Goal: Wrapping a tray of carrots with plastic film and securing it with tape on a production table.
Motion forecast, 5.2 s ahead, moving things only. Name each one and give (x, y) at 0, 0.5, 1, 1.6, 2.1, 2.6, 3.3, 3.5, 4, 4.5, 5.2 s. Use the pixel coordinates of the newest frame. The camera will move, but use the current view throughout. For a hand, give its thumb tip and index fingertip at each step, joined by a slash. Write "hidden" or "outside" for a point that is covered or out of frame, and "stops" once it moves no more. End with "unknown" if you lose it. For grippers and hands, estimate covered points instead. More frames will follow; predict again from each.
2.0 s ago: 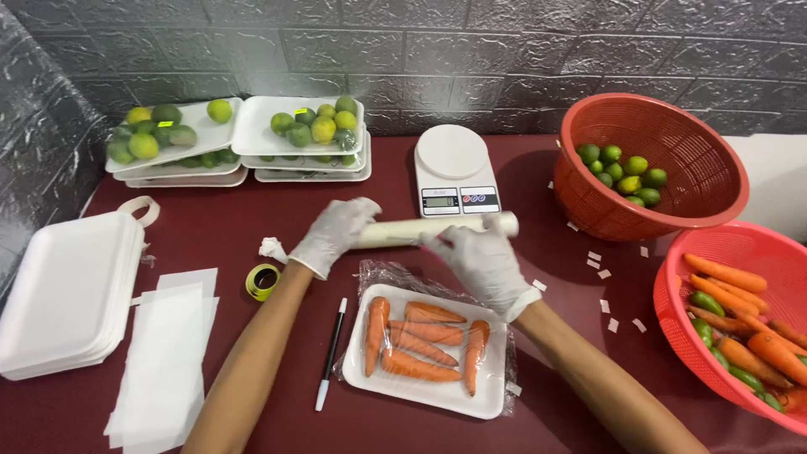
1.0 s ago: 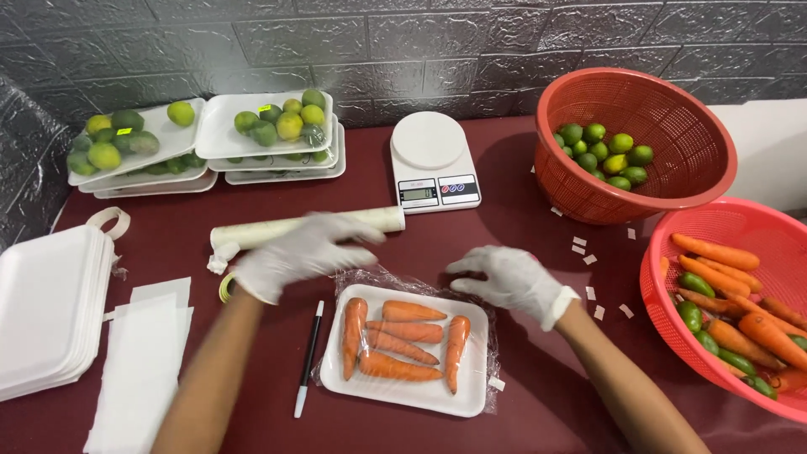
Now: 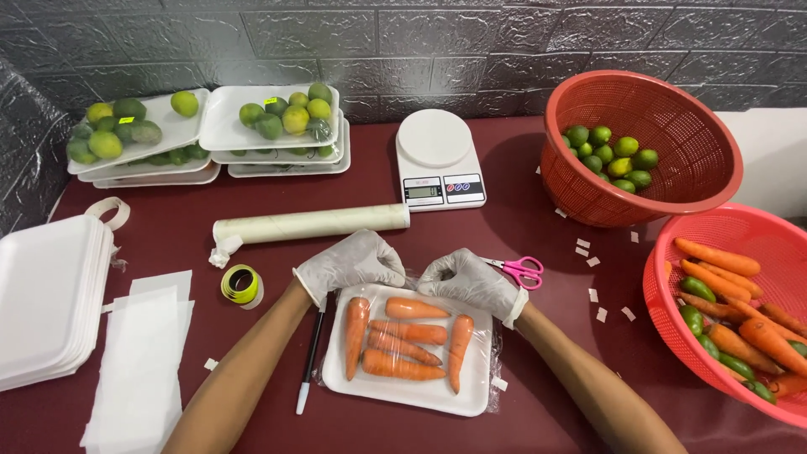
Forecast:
white tray of carrots in plastic film: (407, 349) (414, 355) (427, 368) (436, 366) (443, 370) (445, 372) (444, 361) (444, 361) (449, 370) (447, 368) (440, 362)
left hand: (403, 290)/(402, 283) (379, 287)/(382, 279) (392, 297)/(393, 283) (441, 272)/(437, 270) (433, 269)/(430, 246) (438, 280)/(433, 282) (425, 282)/(423, 282) (427, 277)/(423, 280) (440, 271)/(433, 279) (418, 269)/(417, 272) (415, 269)/(407, 254)
right hand: (417, 296)/(417, 291) (425, 311)/(422, 303) (458, 337)/(453, 329) (421, 292)/(420, 276) (417, 287)/(420, 281) (427, 288)/(429, 283) (436, 271)/(436, 268) (438, 272)/(437, 270) (440, 286)/(446, 283) (445, 286)/(449, 283) (444, 280)/(448, 279)

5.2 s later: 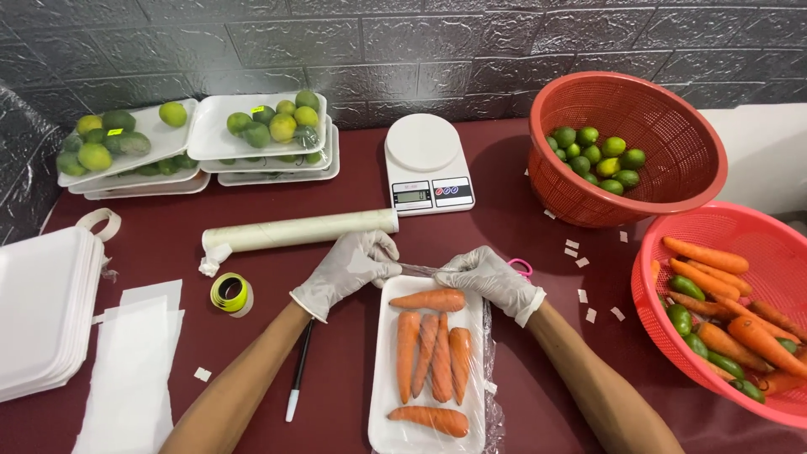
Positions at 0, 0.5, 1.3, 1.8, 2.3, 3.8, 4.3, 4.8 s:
white tray of carrots in plastic film: (429, 364) (427, 369) (409, 362) (406, 362) (404, 354) (413, 367) (418, 361) (410, 345)
left hand: (402, 272)/(395, 257) (423, 281)/(422, 277) (422, 285)/(420, 279) (414, 285)/(408, 285) (400, 272)/(396, 276) (413, 312)/(411, 303) (418, 305)/(416, 299) (404, 286)/(401, 283)
right hand: (432, 283)/(436, 281) (423, 282)/(424, 278) (423, 271)/(426, 270) (419, 270)/(425, 273) (421, 285)/(424, 286) (413, 314)/(417, 305) (420, 304)/(421, 298) (428, 276)/(434, 277)

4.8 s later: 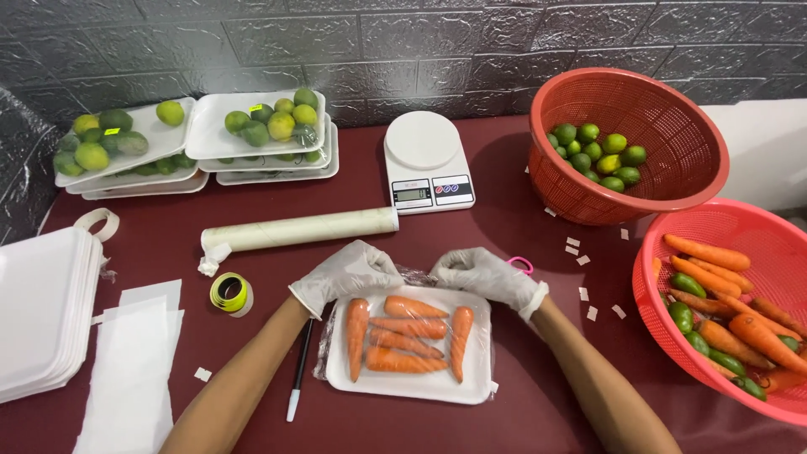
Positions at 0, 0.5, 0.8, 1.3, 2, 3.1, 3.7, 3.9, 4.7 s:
white tray of carrots in plastic film: (409, 343) (399, 339) (403, 332) (402, 347) (387, 341) (385, 347) (375, 357) stops
left hand: (402, 284)/(400, 281) (409, 289)/(405, 280) (405, 285)/(401, 287) (422, 295)/(416, 290) (408, 283)/(406, 267) (423, 260)/(424, 251) (413, 267)/(421, 261) (411, 266)/(415, 263) (417, 259)/(414, 263)
right hand: (426, 274)/(432, 274) (420, 285)/(422, 279) (418, 274)/(421, 270) (418, 285)/(420, 277) (428, 295)/(422, 259) (427, 260)/(429, 260) (418, 274)/(427, 263) (416, 268)/(432, 249) (409, 283)/(413, 278)

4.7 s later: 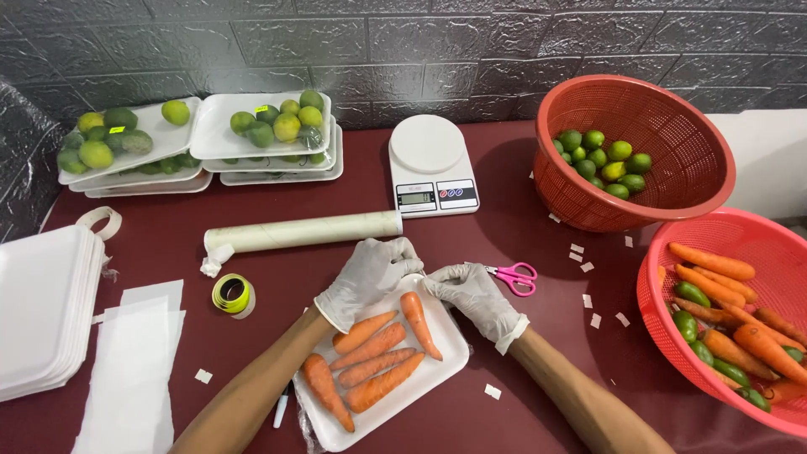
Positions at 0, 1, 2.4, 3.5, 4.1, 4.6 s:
left hand: (423, 263)/(421, 267) (431, 283)/(431, 279) (417, 275)/(415, 277) (415, 281)/(414, 280) (412, 273)/(409, 271) (400, 276)/(398, 260)
right hand: (415, 288)/(419, 282) (417, 278)/(427, 271) (416, 297)/(422, 289) (423, 288)/(426, 282) (431, 284)/(433, 266) (425, 291)/(430, 266)

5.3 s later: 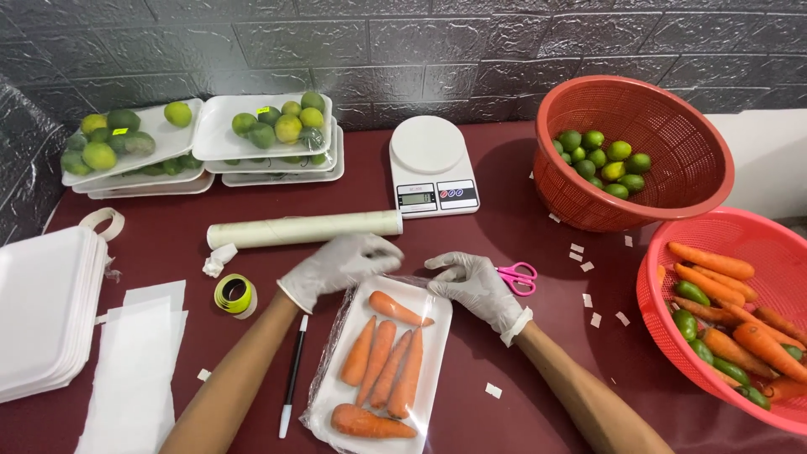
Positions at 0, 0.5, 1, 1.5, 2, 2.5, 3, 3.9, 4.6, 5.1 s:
white tray of carrots in plastic film: (382, 367) (371, 356) (365, 355) (337, 321) (344, 320) (356, 317) (353, 310) stops
left hand: (399, 263)/(401, 256) (360, 269)/(369, 250) (425, 343)/(426, 336) (402, 274)/(406, 271) (412, 273)/(414, 272) (421, 275)/(423, 275) (416, 263)/(419, 260) (414, 257)/(418, 255) (411, 255)/(416, 251) (420, 263)/(422, 258)
right hand: (425, 288)/(428, 264) (438, 263)/(439, 248) (436, 264)/(434, 255) (418, 275)/(417, 273) (421, 293)/(418, 281) (420, 294)/(423, 284) (424, 284)/(418, 277) (409, 285)/(400, 265) (415, 281)/(414, 275) (416, 274)/(414, 270)

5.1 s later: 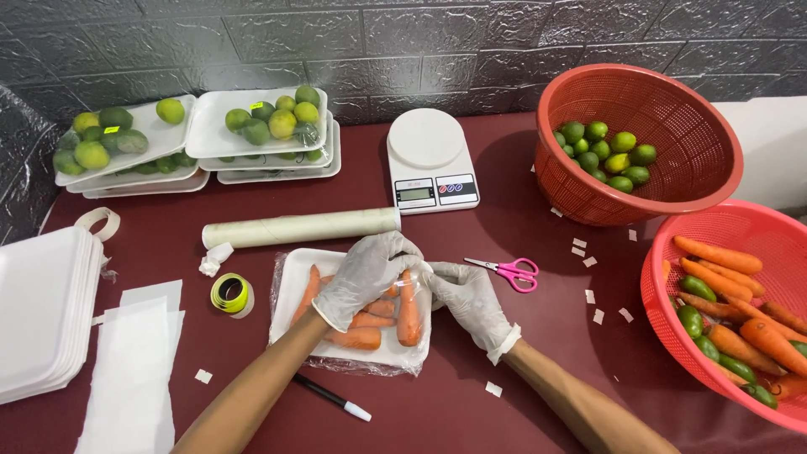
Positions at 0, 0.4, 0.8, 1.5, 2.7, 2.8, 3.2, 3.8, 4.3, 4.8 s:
white tray of carrots in plastic film: (352, 309) (365, 297) (367, 298) (366, 298) (366, 293) (365, 295) (363, 293) (368, 301) stops
left hand: (419, 261)/(421, 255) (423, 264)/(423, 239) (424, 388)/(424, 292) (442, 372)/(459, 354) (399, 309)/(410, 286) (402, 309)/(410, 286) (412, 314)/(408, 287) (413, 322)/(428, 325) (412, 314)/(415, 303) (412, 326)/(424, 302)
right hand: (415, 272)/(413, 268) (436, 268)/(432, 268) (443, 262)/(440, 267) (441, 261)/(441, 269) (457, 291)/(417, 290) (429, 306)/(415, 298) (423, 308)/(407, 297) (426, 301)/(431, 300) (433, 287)/(427, 288) (425, 299)/(427, 295)

